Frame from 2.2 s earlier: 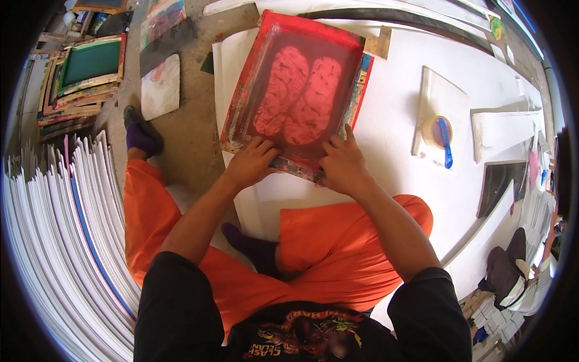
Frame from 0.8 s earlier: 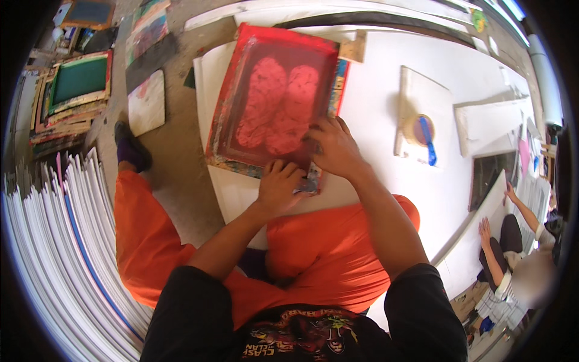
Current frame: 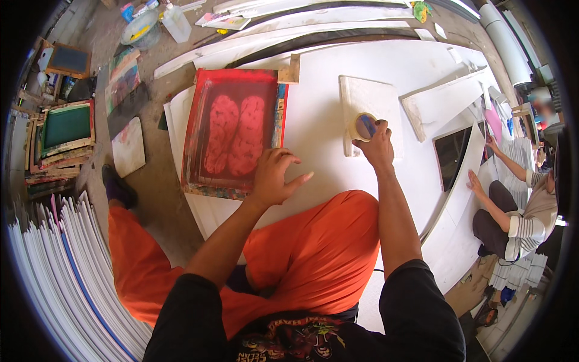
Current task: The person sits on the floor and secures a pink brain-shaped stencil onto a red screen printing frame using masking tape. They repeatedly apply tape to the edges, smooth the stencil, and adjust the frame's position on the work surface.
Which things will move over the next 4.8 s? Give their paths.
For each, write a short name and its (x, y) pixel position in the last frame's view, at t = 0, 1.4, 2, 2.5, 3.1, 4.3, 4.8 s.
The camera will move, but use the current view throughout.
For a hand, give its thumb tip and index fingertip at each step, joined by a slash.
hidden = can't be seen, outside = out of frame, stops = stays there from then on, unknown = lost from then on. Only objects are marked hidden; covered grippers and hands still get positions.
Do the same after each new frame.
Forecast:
roll of tape: (364, 128) (311, 128) (268, 144) (248, 173) (273, 194) (303, 180) (297, 170)
blue utility knife: (369, 126) (333, 144) (340, 150) stops
left hand: (308, 176)/(297, 162) (292, 109)/(296, 105) (257, 130)/(258, 127) (226, 154)/(225, 159) (199, 172)/(197, 178) (211, 184)/(213, 190) (205, 173)/(206, 178)
right hand: (356, 141)/(377, 125) (318, 142)/(319, 134) (280, 151)/(279, 139) (254, 172)/(257, 159) (278, 207)/(276, 180) (308, 198)/(312, 174) (302, 185)/(303, 158)

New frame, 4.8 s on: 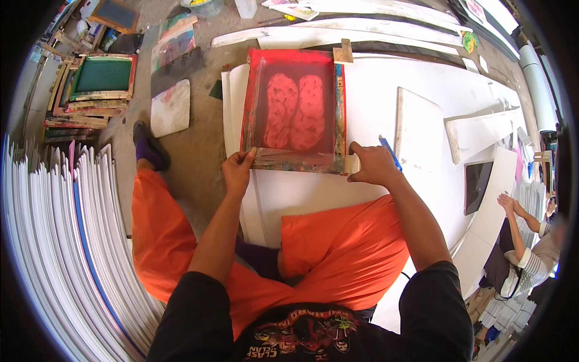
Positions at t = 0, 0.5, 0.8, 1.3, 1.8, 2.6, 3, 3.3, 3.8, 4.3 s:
blue utility knife: (390, 152) (390, 152) (390, 152) (390, 152) (390, 152) (385, 151) (377, 132) (343, 167) (338, 163) (337, 191)
left hand: (253, 149)/(252, 155) (250, 153)/(246, 157) (250, 152)/(245, 157) (245, 150)/(242, 155) (244, 152)/(240, 155) (244, 154)/(240, 153) (246, 153)/(241, 153) stops
right hand: (350, 180)/(355, 154) (349, 179)/(349, 166) (343, 185)/(349, 160) (340, 179)/(343, 160) (342, 182)/(348, 164) (384, 150)/(392, 148) (377, 139)/(380, 135) (346, 177)/(347, 160) (340, 177)/(346, 159) (336, 201)/(341, 183)

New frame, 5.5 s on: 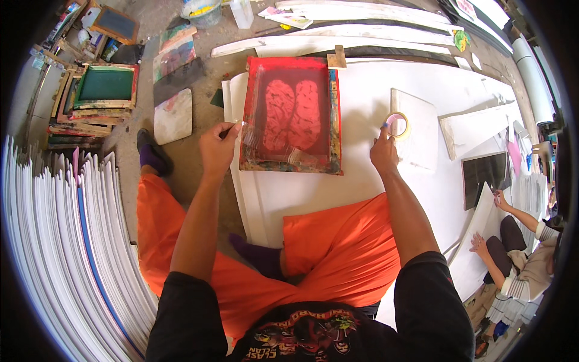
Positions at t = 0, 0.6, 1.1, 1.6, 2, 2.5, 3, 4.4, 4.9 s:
strip of clear tape: (274, 145) (271, 129) (276, 134) (288, 147) (290, 162) stops
left hand: (239, 124)/(235, 127) (243, 107)/(240, 114) (229, 116)/(229, 119) (243, 144)/(240, 148) (249, 157)/(241, 158) (253, 159)/(243, 158) (256, 161)/(245, 159) (255, 164)/(244, 156) (257, 159)/(241, 155)
right hand: (376, 140)/(385, 129) (281, 142)/(283, 122) (323, 151)/(323, 147) (334, 150)/(333, 143) (333, 157)/(328, 157) (335, 165)/(325, 165) (336, 168)/(325, 169) (332, 169)/(327, 170) (340, 165)/(329, 157)

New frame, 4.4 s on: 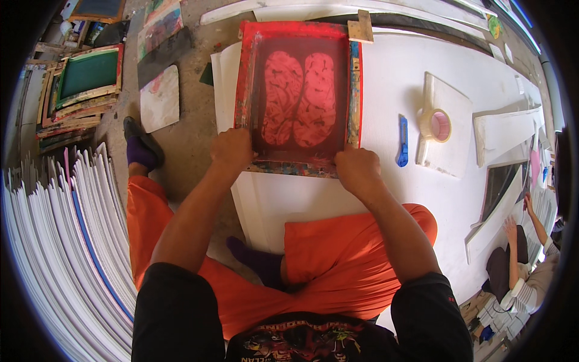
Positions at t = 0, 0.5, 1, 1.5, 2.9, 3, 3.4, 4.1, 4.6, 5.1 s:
left hand: (254, 156)/(241, 146) (256, 153)/(237, 146) (301, 187)/(302, 163) (299, 184)/(303, 165) (317, 180)/(334, 161) (320, 180)/(335, 163) (318, 176)/(345, 167) (318, 179)/(327, 156) (289, 189)/(282, 164) (281, 186)/(271, 154)
right hand: (346, 166)/(341, 165) (356, 165)/(343, 152) (323, 185)/(323, 168) (325, 185)/(326, 172) (349, 179)/(347, 165) (352, 176)/(350, 166) (367, 182)/(353, 167) (355, 195)/(344, 162) (338, 198)/(331, 158) unknown

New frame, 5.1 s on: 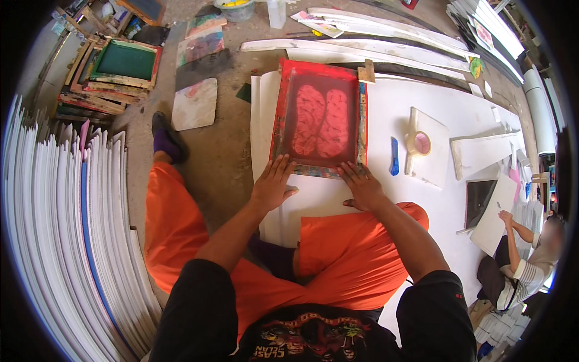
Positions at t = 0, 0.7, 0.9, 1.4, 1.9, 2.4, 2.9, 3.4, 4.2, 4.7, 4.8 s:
left hand: (296, 190)/(292, 162) (292, 184)/(292, 159) (289, 184)/(290, 159) (286, 176)/(283, 163) (286, 176)/(281, 159) (284, 175)/(277, 157) (276, 175)/(280, 153) (276, 175)/(277, 151) (269, 173)/(268, 153) stops

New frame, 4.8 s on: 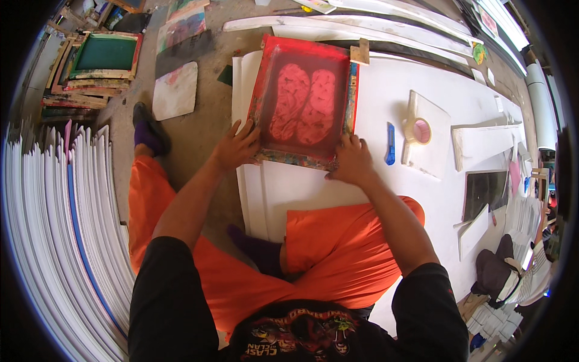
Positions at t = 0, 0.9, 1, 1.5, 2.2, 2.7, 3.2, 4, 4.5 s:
red screen printing frame with pink stencil: (303, 102) (299, 109) (297, 112) (298, 121) (316, 124) (312, 123) (313, 124) stops
left hand: (255, 162)/(255, 143) (233, 143)/(239, 126) (224, 129)/(230, 110) (255, 141)/(227, 128) (262, 117)/(243, 105) (261, 117)/(243, 107) (259, 105)/(258, 85) (273, 112)/(261, 96) (250, 107)/(242, 105)
right hand: (332, 176)/(337, 150) (313, 195)/(307, 173) (285, 195)/(283, 176) (359, 128)/(372, 114) (268, 116)/(266, 99) (276, 110)/(279, 99) (301, 106)/(302, 93) (356, 105)/(364, 92) (309, 121)/(306, 102)

